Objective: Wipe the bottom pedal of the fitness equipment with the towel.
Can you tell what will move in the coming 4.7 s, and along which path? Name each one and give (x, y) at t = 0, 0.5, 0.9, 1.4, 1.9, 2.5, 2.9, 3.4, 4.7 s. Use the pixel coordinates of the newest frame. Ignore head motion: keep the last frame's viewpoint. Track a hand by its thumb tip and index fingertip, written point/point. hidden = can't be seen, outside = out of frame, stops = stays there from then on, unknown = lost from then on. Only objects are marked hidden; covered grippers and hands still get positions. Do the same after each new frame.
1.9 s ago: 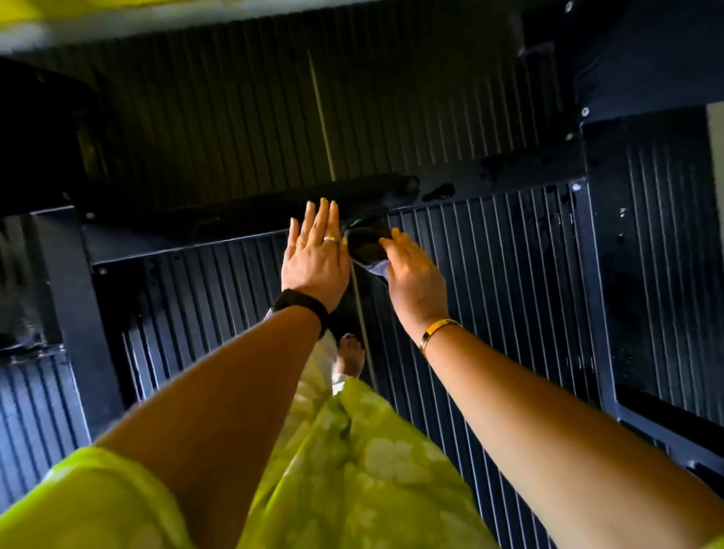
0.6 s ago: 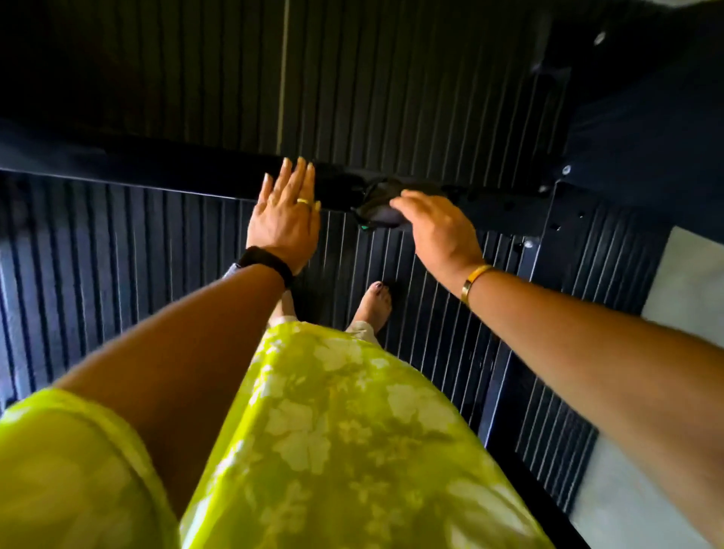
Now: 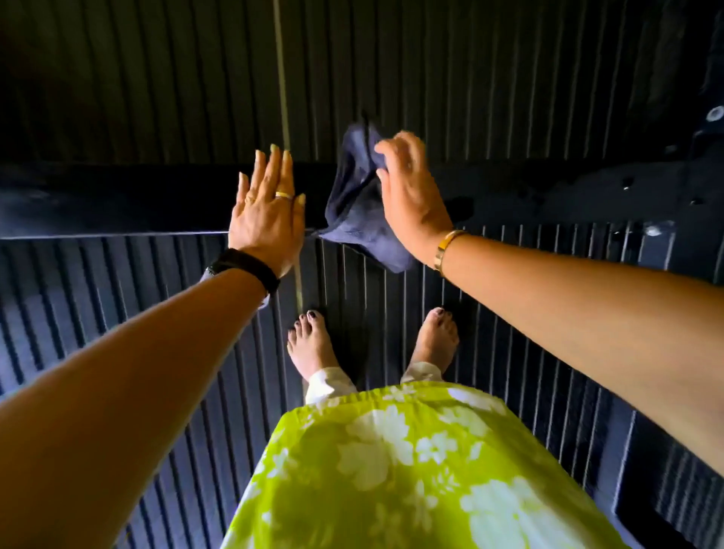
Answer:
dark grey towel: (362, 204) (406, 193) (383, 193) (492, 192) (552, 204) (511, 198) (576, 194) (565, 193) (591, 198)
left hand: (296, 191)/(276, 147) (316, 213)/(298, 172) (315, 211)/(296, 172) (375, 210)/(366, 168) (425, 222)/(426, 179) (480, 201)/(493, 160) (498, 199)/(497, 164) (500, 196)/(501, 158) (533, 182)/(543, 141)
right hand: (382, 169)/(379, 150) (403, 247)/(385, 206) (349, 241)/(330, 193) (455, 213)/(471, 159) (535, 244)/(523, 192) (502, 227)/(497, 183) (548, 223)/(556, 180) (554, 221)/(549, 184) (579, 203)/(582, 177)

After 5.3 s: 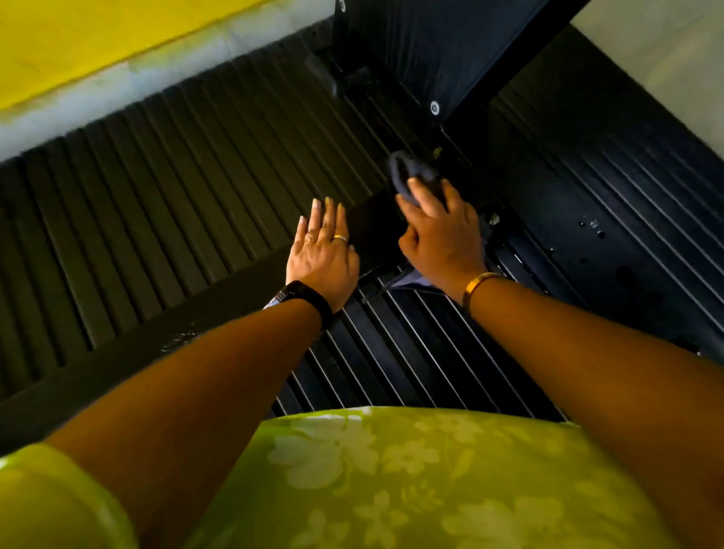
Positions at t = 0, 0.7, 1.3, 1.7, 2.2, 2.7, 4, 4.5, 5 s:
dark grey towel: (424, 209) (466, 189) (456, 186) (422, 215) (494, 210) (481, 187) (528, 221) (570, 296) (604, 329)
left hand: (348, 241)/(337, 198) (352, 234)/(339, 195) (360, 235)/(347, 196) (363, 233)/(360, 186) (442, 214)/(447, 174) (443, 213)/(449, 174) (439, 210)/(445, 173) (439, 207)/(447, 173) (445, 216)/(459, 183)
right hand: (409, 234)/(402, 200) (450, 207)/(453, 186) (437, 201)/(442, 177) (407, 208)/(407, 189) (469, 186)/(515, 152) (449, 149)/(471, 117) (497, 169)/(503, 137) (548, 246)/(550, 206) (578, 291)/(564, 261)

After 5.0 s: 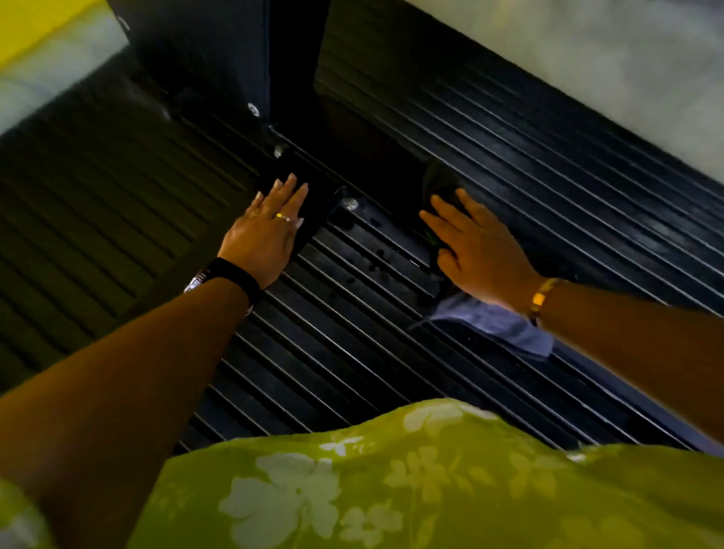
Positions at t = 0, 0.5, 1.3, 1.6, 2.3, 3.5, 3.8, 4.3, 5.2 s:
dark grey towel: (475, 277) (463, 255) (577, 326) (587, 356) (653, 378) outside (672, 410) (577, 299) (607, 326)
left hand: (298, 218)/(301, 180) (383, 203)/(383, 162) (470, 225)/(475, 188) (469, 225)/(474, 188) (625, 331)/(651, 296) (576, 315)/(589, 282) (523, 280)/(545, 254) (521, 276)/(533, 237) (524, 278)/(532, 241)
right hand: (440, 250)/(427, 224) (432, 208)/(431, 175) (565, 326)/(548, 290) (575, 290)/(584, 258) (647, 375)/(641, 341) outside (668, 365)/outside (528, 305)/(538, 271) (549, 314)/(561, 277)

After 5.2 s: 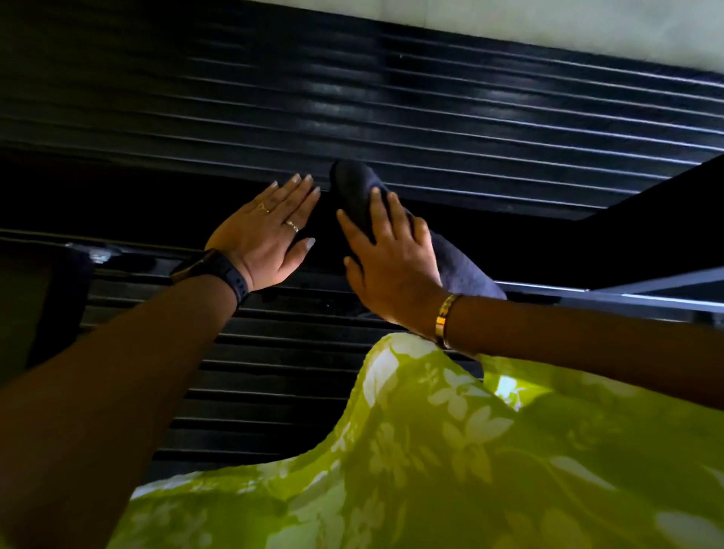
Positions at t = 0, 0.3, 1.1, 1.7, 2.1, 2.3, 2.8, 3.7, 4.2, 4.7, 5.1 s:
dark grey towel: (405, 238) (475, 245) (408, 240) (302, 199) (335, 226) (351, 244) (280, 428) hidden hidden hidden hidden
left hand: (311, 235)/(308, 191) (310, 235)/(310, 190) (262, 219)/(257, 175) (192, 219)/(180, 188) (178, 252)/(144, 208) (160, 302)/(125, 255) outside/(86, 477) unknown
right hand: (351, 257)/(349, 212) (427, 264)/(419, 221) (345, 285)/(343, 221) (234, 259)/(198, 202) (268, 274)/(227, 220) (308, 288)/(259, 239) (343, 485)/(315, 442) unknown

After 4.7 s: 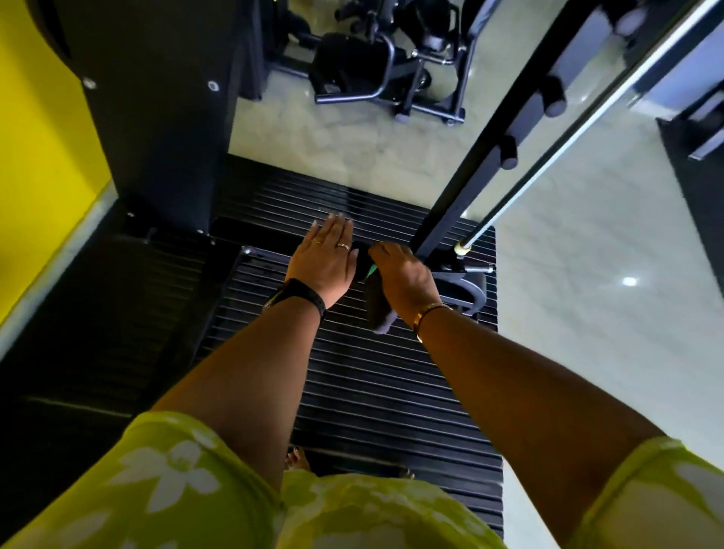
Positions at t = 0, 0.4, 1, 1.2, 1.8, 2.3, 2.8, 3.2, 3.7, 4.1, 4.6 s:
dark grey towel: (377, 289) (475, 330) (622, 361) (621, 354) (586, 271) (584, 262) (605, 229) (567, 235) (515, 263) (495, 274) (487, 278)
left hand: (355, 245)/(347, 214) (478, 276)/(475, 242) (619, 315)/(617, 282) (618, 304)/(615, 273) (586, 235)/(587, 213) (583, 224)/(584, 204) (592, 208)/(587, 189) (533, 233)/(528, 217) (493, 261)/(483, 254) (485, 263)/(478, 253) (481, 268)/(476, 254)
right hand: (374, 328)/(373, 262) (496, 303)/(483, 283) (623, 339)/(621, 317) (630, 329)/(626, 304) (590, 271)/(596, 243) (604, 243)/(600, 222) (609, 226)/(605, 203) (584, 232)/(575, 226) (534, 263)/(527, 257) (500, 270)/(495, 268) (473, 288)/(469, 276)

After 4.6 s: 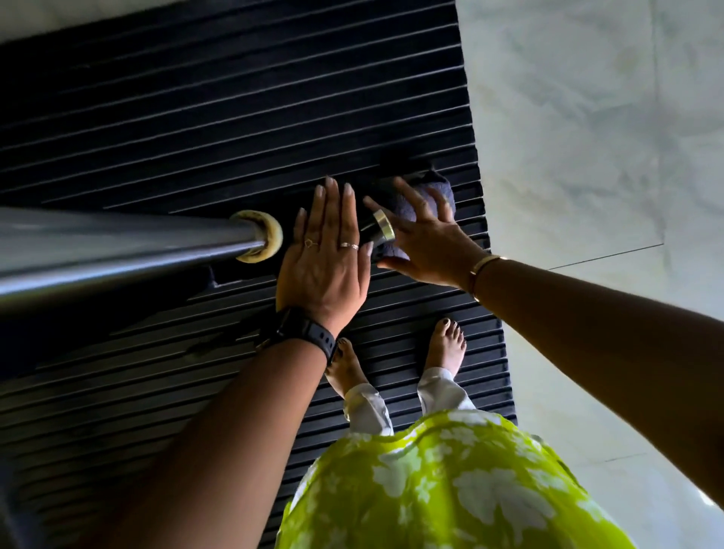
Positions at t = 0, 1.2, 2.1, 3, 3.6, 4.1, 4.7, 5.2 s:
dark grey towel: (409, 213) (391, 184) (432, 236) (423, 224) (416, 227) (368, 201) (374, 197) (416, 216)
left hand: (364, 239)/(339, 187) (402, 283)/(408, 231) (383, 214)/(371, 198) (385, 225)/(357, 205) (375, 251)/(356, 193) (368, 238)/(340, 186) stops
right hand: (377, 267)/(365, 222) (375, 189)/(402, 156) (445, 203)/(446, 188) (423, 208)/(438, 184) (411, 202)/(423, 175) (346, 216)/(351, 159) (338, 223)/(346, 185) (427, 176)/(439, 170)

